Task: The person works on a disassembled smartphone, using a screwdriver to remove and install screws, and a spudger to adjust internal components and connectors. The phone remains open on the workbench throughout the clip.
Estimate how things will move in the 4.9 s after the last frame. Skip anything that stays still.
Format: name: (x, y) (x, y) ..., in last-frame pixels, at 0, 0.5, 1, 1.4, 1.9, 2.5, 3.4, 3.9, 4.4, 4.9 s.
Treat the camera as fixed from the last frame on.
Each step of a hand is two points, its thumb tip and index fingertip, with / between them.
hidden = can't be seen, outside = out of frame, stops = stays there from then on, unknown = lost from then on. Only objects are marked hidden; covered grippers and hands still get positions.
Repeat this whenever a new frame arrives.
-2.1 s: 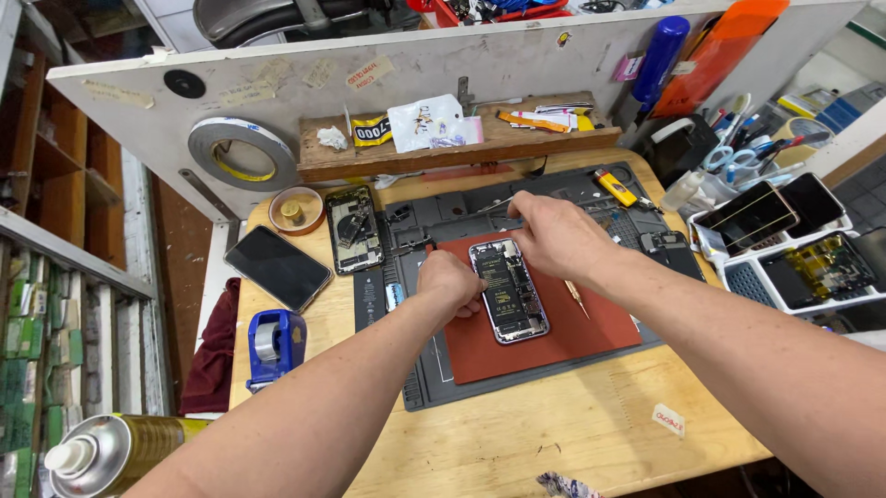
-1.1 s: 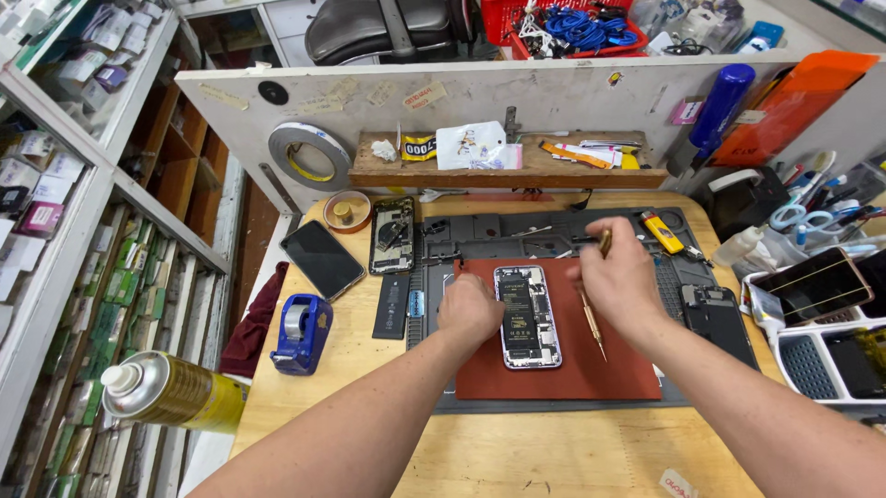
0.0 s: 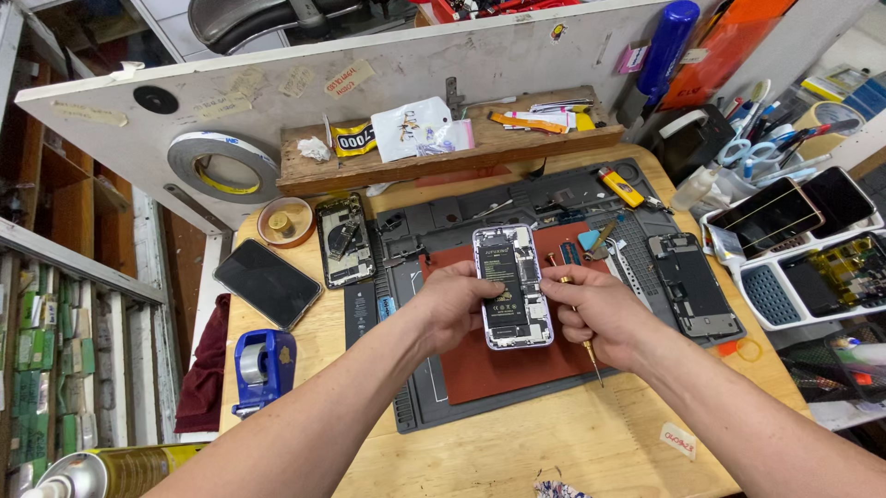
open white smartphone with exposed battery: (512, 286) (518, 296) (518, 297) (506, 305) (507, 302) (509, 300) (504, 311) stops
gold precision screwdriver: (584, 339) (591, 350) (604, 347) (636, 251) (653, 280) stops
left hand: (499, 282)/(499, 272) (507, 292)/(510, 283) (503, 289)/(507, 282) (487, 297)/(494, 295) (487, 293)/(495, 289) (491, 292)/(498, 287) (484, 304)/(478, 305) (472, 309)/(465, 308) stops
right hand: (546, 282)/(537, 278) (551, 294)/(544, 291) (556, 286)/(556, 281) (645, 264)/(633, 225) (523, 312)/(520, 270) (524, 330)/(512, 285) (525, 313)/(526, 303) (526, 307)/(531, 304) (563, 222)/(555, 203) (537, 233)/(533, 224)

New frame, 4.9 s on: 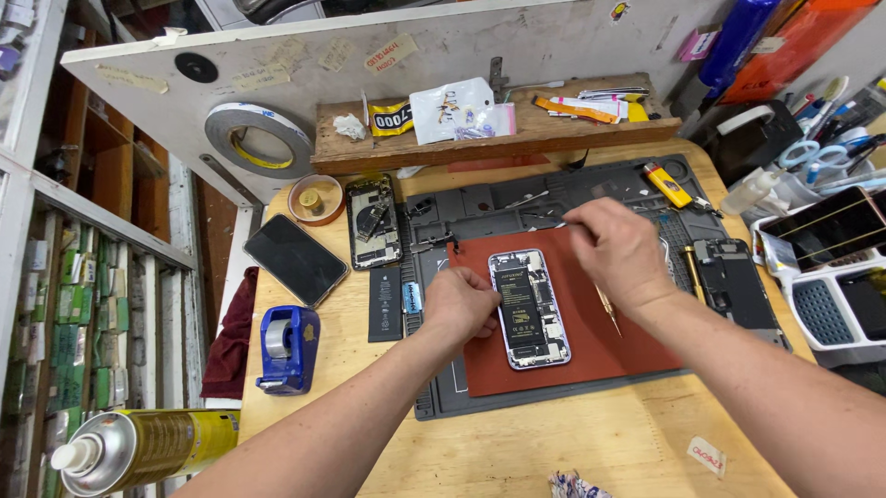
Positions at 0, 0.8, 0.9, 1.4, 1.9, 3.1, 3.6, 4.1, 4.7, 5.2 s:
small thin metal bracket: (552, 227) (513, 262) (514, 263) (515, 266) (517, 265) (516, 264) (537, 273) hidden hidden (536, 276)
left hand: (499, 295)/(492, 298) (494, 262)/(495, 259) (493, 261)/(493, 258) (495, 261)/(492, 261) (498, 262)/(493, 262) (496, 258)/(491, 257) (502, 259)/(491, 258) stops
right hand: (577, 228)/(573, 218) (536, 282)/(531, 274) (537, 282)/(532, 276) (535, 283)/(530, 276) (537, 275)/(534, 268) (534, 277)/(534, 269) (529, 283)/(542, 263) (538, 276)/(545, 273) (536, 275)/(546, 269) (546, 283)/(547, 265)

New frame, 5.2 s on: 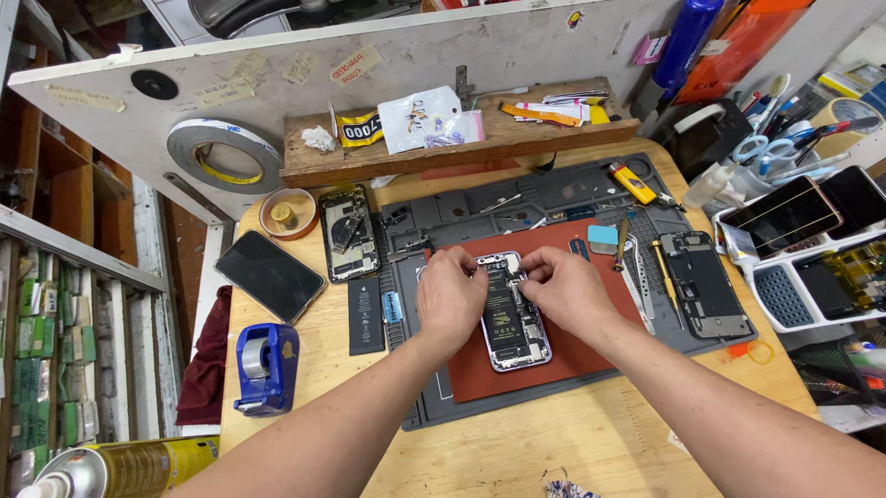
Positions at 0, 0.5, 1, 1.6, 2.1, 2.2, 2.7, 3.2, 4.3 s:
left hand: (482, 271)/(473, 271) (507, 304)/(501, 279) (512, 300)/(508, 280) (508, 270)/(509, 280) (507, 276)/(518, 274) (509, 275)/(519, 275) (475, 279)/(476, 275) (474, 284)/(474, 275) (515, 297)/(516, 280)
right hand: (524, 287)/(524, 270) (523, 278)/(524, 272) (524, 270)/(526, 266) (525, 268)/(525, 265) (519, 268)/(517, 268) (518, 269)/(514, 263) (518, 279)/(521, 267) (515, 284)/(519, 271) (526, 278)/(524, 274)

